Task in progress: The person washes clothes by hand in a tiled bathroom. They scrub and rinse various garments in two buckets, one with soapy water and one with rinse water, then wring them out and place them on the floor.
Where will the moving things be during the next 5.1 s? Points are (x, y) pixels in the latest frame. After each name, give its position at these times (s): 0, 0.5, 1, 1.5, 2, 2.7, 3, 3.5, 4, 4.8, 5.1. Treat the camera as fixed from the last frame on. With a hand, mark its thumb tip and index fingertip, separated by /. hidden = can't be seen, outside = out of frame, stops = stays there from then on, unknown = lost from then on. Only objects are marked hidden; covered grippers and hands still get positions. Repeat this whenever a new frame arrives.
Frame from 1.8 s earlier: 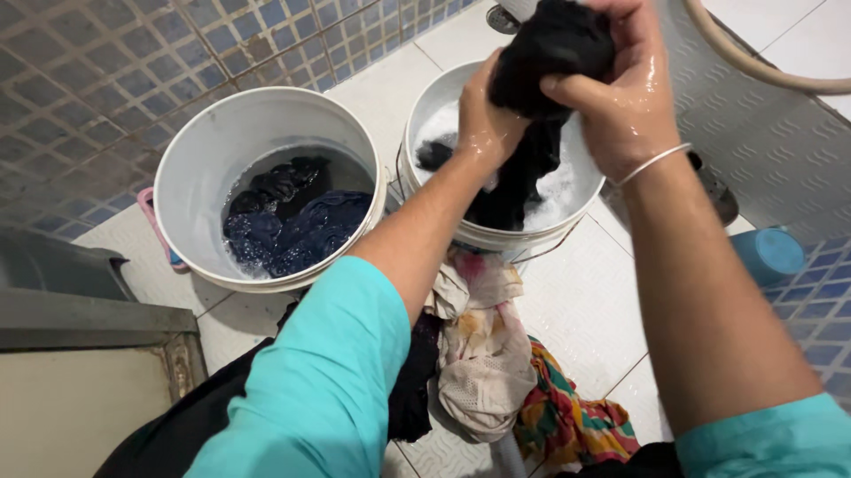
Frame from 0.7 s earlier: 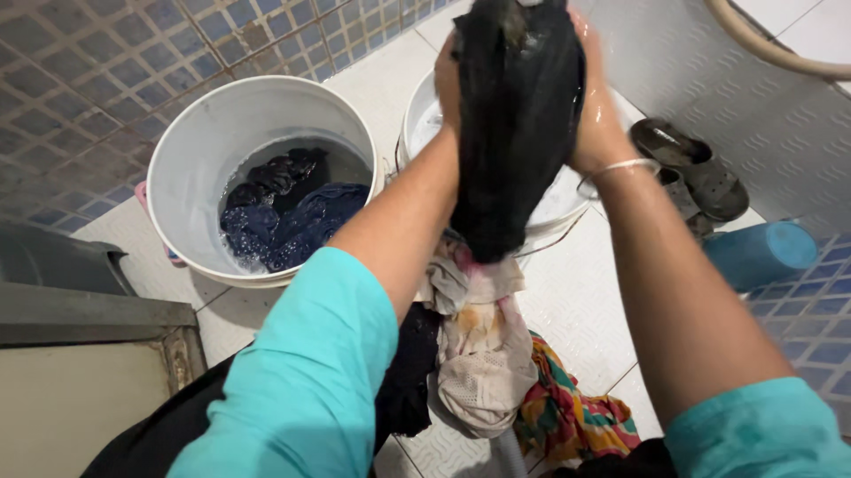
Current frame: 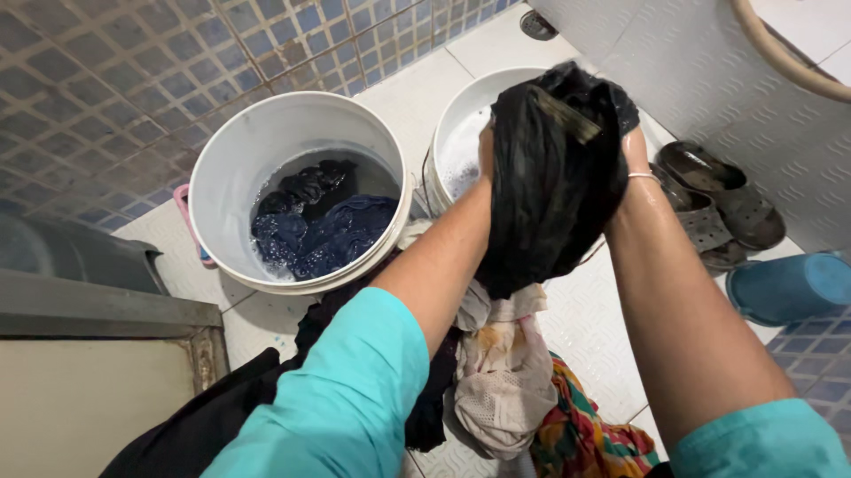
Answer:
large black garment: (552, 173) (551, 170) (550, 180) (561, 184) (715, 198) (647, 344) stops
multicolored patterned cloth: (585, 432) (585, 432) (585, 432) (585, 432) (585, 432) (619, 434) (667, 314) (720, 114) (554, 180) (561, 167) (516, 146)
left hand: (543, 99)/(567, 101) (548, 101)/(566, 103) (522, 106)/(510, 95) (548, 114)/(546, 110) (659, 201)/(661, 124) (572, 417)/(573, 408) (649, 287)/(660, 275) (680, 72)/(720, 29) (474, 193)/(492, 161) (485, 166)/(490, 158) (483, 167)/(488, 155)
right hand: (581, 86)/(560, 93) (589, 110)/(562, 118) (557, 100)/(539, 104) (538, 128)/(541, 126) (759, 130)/(763, 150) (621, 302)/(628, 290) (722, 287)/(672, 257) (747, 154)/(746, 44) (582, 206)/(581, 146) (524, 213)/(515, 193) (546, 161)/(542, 115)

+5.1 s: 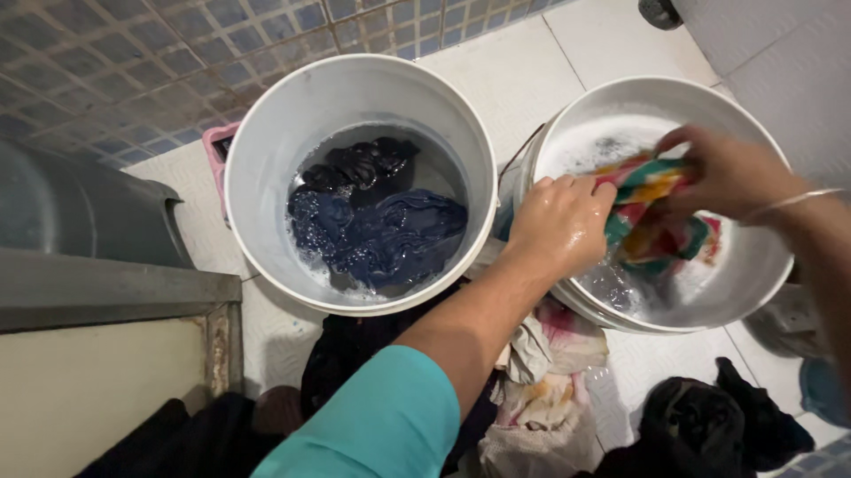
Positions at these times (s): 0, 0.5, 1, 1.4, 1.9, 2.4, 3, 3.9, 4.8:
multicolored patterned cloth: (654, 215) (704, 213) (636, 217) (622, 249) (640, 270) (638, 226) outside (834, 273) outside
left hand: (589, 218)/(597, 204) (587, 220)/(589, 220) (593, 222)/(592, 218) (593, 219)/(599, 203) (614, 247)/(621, 163) (626, 261)/(615, 145) (723, 292)/(697, 165) (801, 144)/(837, 89) (819, 312)/outside
right hand: (656, 216)/(665, 154) (574, 237)/(566, 211) (641, 224)/(634, 191) (602, 236)/(601, 216) (597, 232)/(582, 184) (650, 192)/(639, 176) outside (722, 270)/outside (844, 225)/outside

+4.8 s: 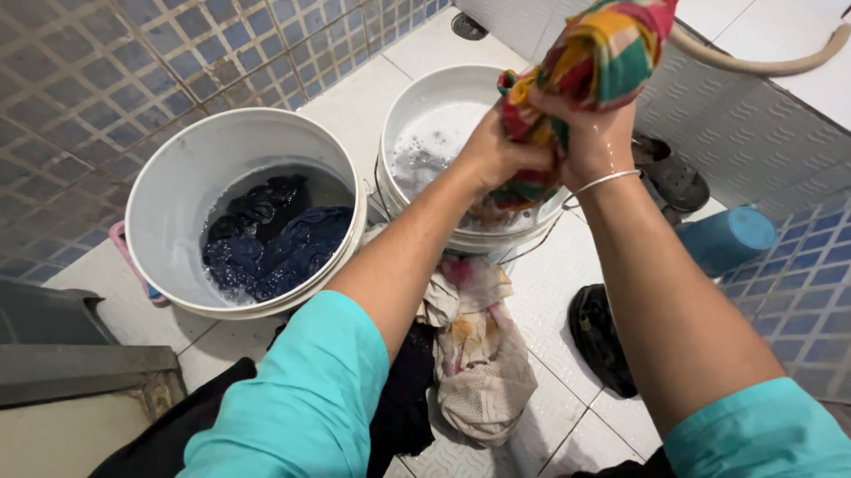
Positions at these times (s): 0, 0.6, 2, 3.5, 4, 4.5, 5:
multicolored patterned cloth: (572, 93) (545, 69) (577, 143) (645, 255) stops
white Nerolac bucket with blue label: (472, 159) (472, 159) (472, 159) (476, 149) (471, 136) (481, 136) (493, 145)
left hand: (559, 160)/(563, 99) (515, 40)/(506, 28) (550, 135)/(540, 118) (406, 140)/(376, 116) (402, 138)/(379, 89) (432, 201)/(412, 153) (438, 212)/(415, 173)
right hand: (539, 100)/(569, 59) (533, 126)/(493, 144) (548, 108)/(523, 116) (506, 203)/(517, 209) (505, 193)/(515, 201) (485, 233)/(494, 212) (491, 250)/(494, 226)

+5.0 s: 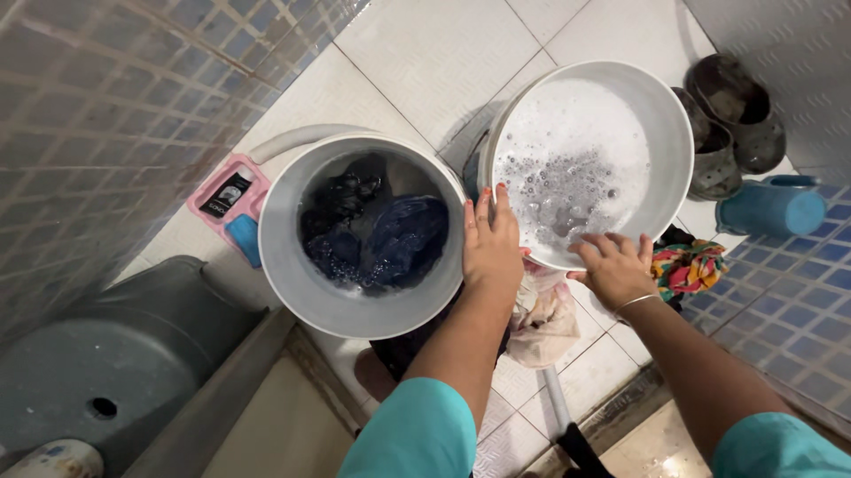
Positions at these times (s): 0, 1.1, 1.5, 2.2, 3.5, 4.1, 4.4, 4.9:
white Nerolac bucket with blue label: (588, 167) (582, 171) (570, 176) (694, 171) outside outside outside outside
left hand: (527, 249)/(504, 202) (492, 180)/(446, 153) (480, 199)/(464, 190) (598, 169)/(570, 157) outside outside outside outside
right hand: (570, 279)/(574, 249) (642, 220)/(678, 205) (636, 214)/(635, 213) (746, 237)/(729, 233) outside outside outside outside

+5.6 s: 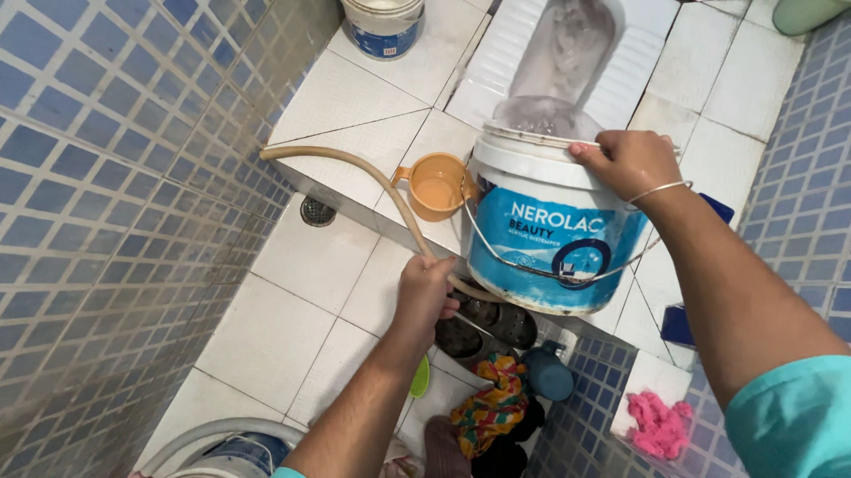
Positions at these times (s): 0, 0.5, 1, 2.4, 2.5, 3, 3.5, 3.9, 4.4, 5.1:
white Nerolac bucket with blue label: (561, 219) (560, 209) (556, 211) (586, 205) (603, 208) (627, 183) (652, 193) (647, 200) (628, 294) (403, 362)
left hand: (451, 258)/(446, 270) (446, 270)/(444, 282) (449, 278)/(448, 289) (469, 219)/(484, 228) (479, 221)/(494, 233) (495, 232)/(517, 251) (519, 258)/(556, 279) (518, 261)/(547, 281) (487, 290)/(507, 299) (280, 421)/(298, 406)
right hand: (572, 149)/(598, 167) (564, 134)/(604, 148) (565, 134)/(602, 150) (633, 94)/(661, 119) (642, 90)/(671, 113) (647, 57)/(688, 63) (623, 69)/(684, 47) (618, 79)/(675, 66) (629, 173)/(680, 164) outside/(396, 431)

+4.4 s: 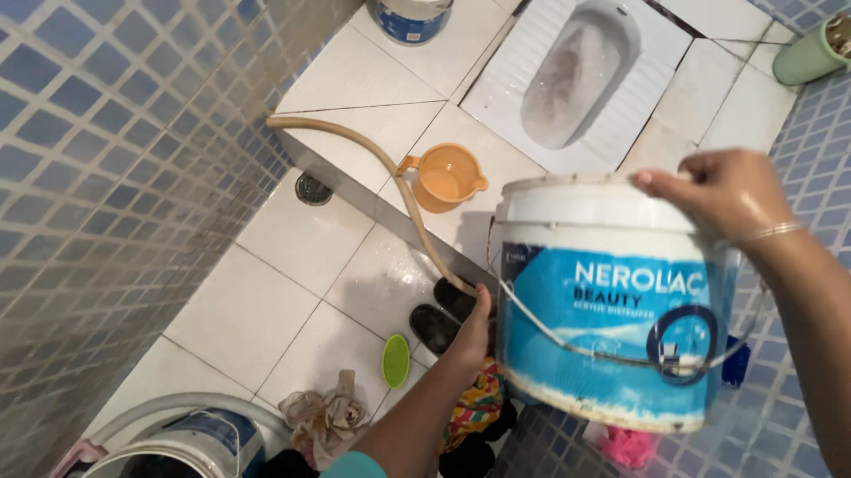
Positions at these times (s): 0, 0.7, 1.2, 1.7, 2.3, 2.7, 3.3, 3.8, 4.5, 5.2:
white Nerolac bucket with blue label: (614, 303) (385, 357) (274, 307) stops
small black garment: hidden (120, 468) (120, 468) (120, 468) (120, 468) (151, 439) (192, 392) stops
left hand: (482, 287)/(496, 299) (248, 409)/(268, 396) outside outside (178, 443)/(185, 423) outside/(119, 472) (210, 367)/(203, 350) outside (142, 469)/(155, 454) outside/(98, 477)
right hand: (638, 181)/(682, 179) (368, 471)/(389, 420) (269, 428)/(274, 414) (179, 460)/(183, 446) (228, 392)/(217, 398) (180, 418)/(160, 420) (242, 364)/(238, 349) (150, 471)/(156, 434) (177, 424)/(170, 428) (162, 429)/(150, 436)

